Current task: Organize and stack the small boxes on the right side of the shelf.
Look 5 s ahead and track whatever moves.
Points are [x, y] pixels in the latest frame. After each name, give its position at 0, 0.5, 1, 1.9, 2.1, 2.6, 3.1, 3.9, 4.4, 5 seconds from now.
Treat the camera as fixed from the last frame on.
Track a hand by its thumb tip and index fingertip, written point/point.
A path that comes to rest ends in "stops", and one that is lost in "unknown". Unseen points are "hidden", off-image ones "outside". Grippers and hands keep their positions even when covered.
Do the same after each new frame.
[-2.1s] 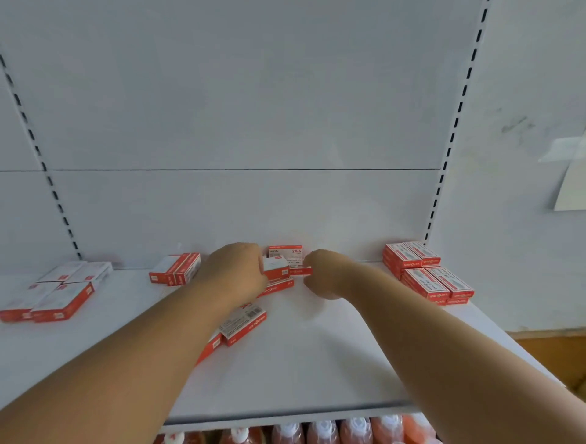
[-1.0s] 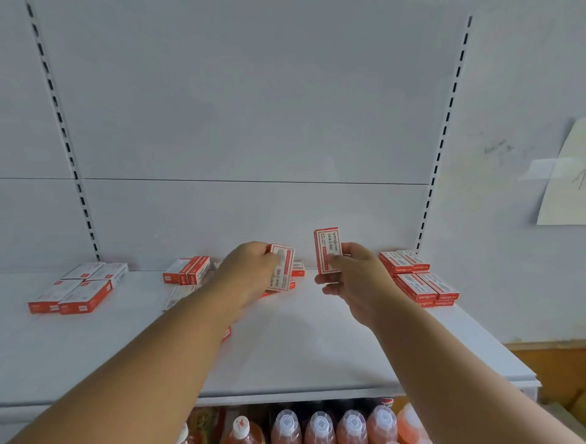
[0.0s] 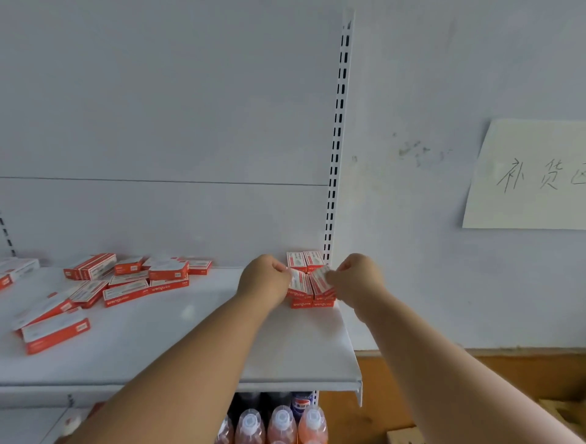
white and red small box: [44, 310] [44, 310] [44, 310] [38, 287] outside outside outside stops
white and red small box: [56, 330] [56, 330] [56, 330] [41, 317] [44, 272] outside [8, 260] [12, 259] stops
red-bordered staple box: [90, 266] [90, 266] [90, 266] [90, 266] [90, 266] [90, 266] [90, 266] [87, 263] [86, 261] [82, 237]
red-bordered staple box: [101, 266] [101, 266] [101, 266] [101, 266] [101, 266] [101, 266] [101, 266] [94, 262] [89, 259] [65, 233]
left hand: [288, 268]/[288, 274] [289, 261]/[283, 265] [156, 281]/[155, 272] [31, 291]/[35, 283] outside outside outside outside [59, 257]/[75, 249] [62, 239]/[74, 237]
right hand: [329, 272]/[337, 275] [318, 257]/[327, 262] [184, 255]/[195, 256] [37, 297]/[58, 292] [48, 272]/[55, 260] outside [12, 243]/[20, 247] [27, 233]/[29, 227] [66, 269]/[87, 259] [54, 245]/[63, 234]

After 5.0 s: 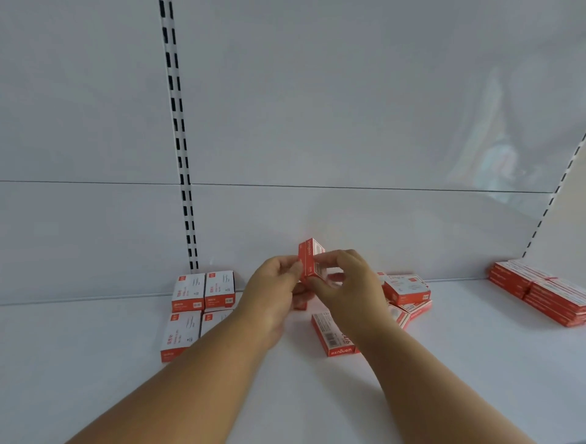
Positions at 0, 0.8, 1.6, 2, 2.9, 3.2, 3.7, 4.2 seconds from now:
red-bordered staple box: [307, 258] [321, 255] [551, 267] [536, 262] [519, 266] stops
red-bordered staple box: [317, 257] [382, 263] outside [575, 259] [543, 267] stops
white and red small box: [407, 288] [407, 288] [407, 288] [407, 288] [407, 288] [406, 285] [404, 279] [403, 274]
left hand: [299, 264]/[309, 261] [315, 265]/[316, 243] [552, 269]/[558, 272] [538, 262]/[542, 270] [517, 256]/[513, 259] [489, 266]/[485, 263] [373, 281]/[368, 271] [375, 287]/[355, 269]
right hand: [308, 273]/[313, 259] [380, 260]/[374, 261] outside outside [545, 248]/[545, 251] [516, 244]/[520, 248] [417, 268]/[419, 269] [395, 275]/[400, 258]

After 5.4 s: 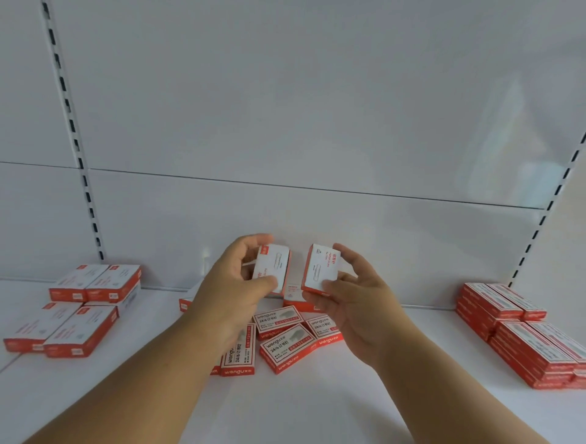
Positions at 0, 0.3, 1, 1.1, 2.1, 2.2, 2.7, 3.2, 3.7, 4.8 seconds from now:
white and red small box: [271, 267] [242, 252] [43, 311] [45, 311] [37, 311] stops
white and red small box: [321, 269] [285, 258] [84, 317] [80, 318] [76, 315] stops
red-bordered staple box: [208, 349] [208, 349] [208, 349] [208, 349] [210, 348] [218, 347] [208, 254] [308, 299] [441, 318] [545, 339]
red-bordered staple box: [239, 351] [239, 351] [239, 351] [239, 351] [236, 346] [243, 345] [303, 262] [371, 298] [517, 333] [573, 341]
left hand: [277, 281]/[275, 241] [242, 253]/[237, 219] [37, 295]/[50, 276] [42, 296]/[48, 281] [196, 373]/[216, 308] [202, 383]/[225, 309] [191, 232]/[215, 255] [312, 277]/[328, 303] [434, 332]/[440, 310] [559, 329]/[543, 321]
right hand: [318, 288]/[325, 250] [288, 257]/[291, 235] [88, 302]/[106, 303] [86, 300]/[102, 293] [233, 390]/[234, 306] [234, 387]/[233, 306] [315, 244]/[281, 266] [377, 280]/[362, 297] [509, 341]/[510, 331] [576, 327]/[577, 326]

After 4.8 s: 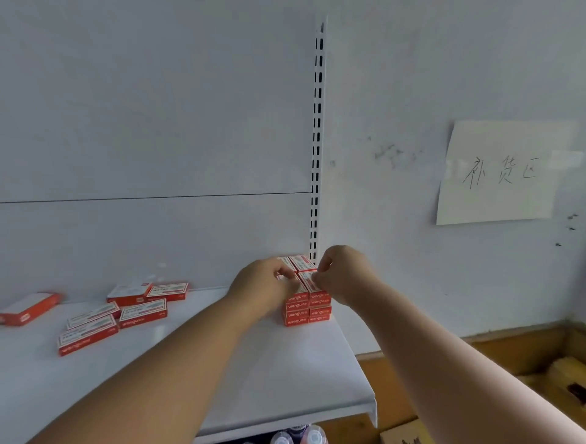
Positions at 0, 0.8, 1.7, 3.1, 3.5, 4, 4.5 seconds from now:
red-bordered staple box: [92, 317] [108, 309] [98, 283] [283, 262] stops
red-bordered staple box: [143, 312] [138, 312] [131, 270] [306, 256] stops
left hand: [298, 278]/[294, 274] [92, 310]/[96, 298] [81, 291]/[89, 272] [278, 254]/[284, 249] [286, 255]/[287, 251] [224, 264]/[227, 258] [60, 303]/[73, 291]
right hand: [318, 275]/[320, 274] [146, 301]/[143, 295] [119, 284]/[117, 264] [300, 245]/[310, 239] [300, 249]/[311, 253] [244, 234]/[255, 238] [114, 280]/[125, 276]

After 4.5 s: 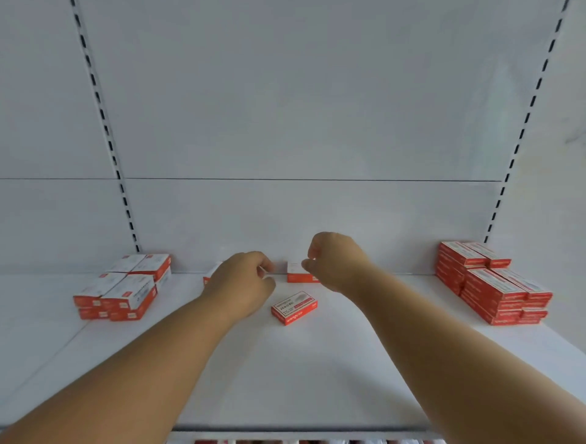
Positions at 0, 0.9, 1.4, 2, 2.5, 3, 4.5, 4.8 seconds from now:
white and red small box: [211, 275] [247, 254] [254, 249] [127, 237] [124, 257] stops
white and red small box: [300, 272] [310, 242] [294, 256] [148, 241] [147, 257] stops
red-bordered staple box: [294, 307] [294, 307] [294, 307] [294, 307] [294, 307] [294, 307] [306, 253] [327, 254]
red-bordered staple box: [335, 274] [335, 274] [335, 274] [335, 274] [335, 274] hidden [354, 244] [361, 242]
left hand: [269, 276]/[273, 265] [222, 231]/[240, 252] [237, 242]/[244, 248] [98, 231]/[101, 246] [104, 244]/[90, 254] [186, 253]/[180, 256] [308, 264]/[305, 247] [327, 263]/[318, 240]
right hand: [309, 259]/[312, 256] [306, 230]/[293, 243] [296, 258]/[287, 248] [148, 238]/[159, 230] [152, 245]/[162, 248] [270, 294]/[292, 275] [350, 259]/[355, 242] [367, 249]/[360, 242]

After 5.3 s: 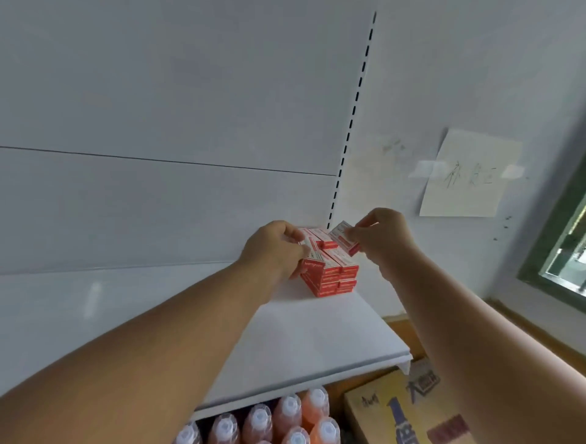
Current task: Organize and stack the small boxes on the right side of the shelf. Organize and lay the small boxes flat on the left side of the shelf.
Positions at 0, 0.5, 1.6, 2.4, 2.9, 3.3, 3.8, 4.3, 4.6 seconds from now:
white and red small box: outside outside outside outside [20, 341] [27, 369] [25, 370] [14, 372] [0, 382]
red-bordered staple box: [311, 252] [337, 254] hidden hidden [306, 258] stops
red-bordered staple box: [345, 237] [351, 252] hidden hidden [324, 260] stops
left hand: [304, 247]/[304, 240] [331, 249]/[327, 249] outside outside outside outside outside outside outside
right hand: [347, 229]/[357, 231] [348, 246]/[356, 245] outside outside [17, 339]/[3, 319] outside/[30, 336] outside/[22, 343] outside/[10, 348] outside

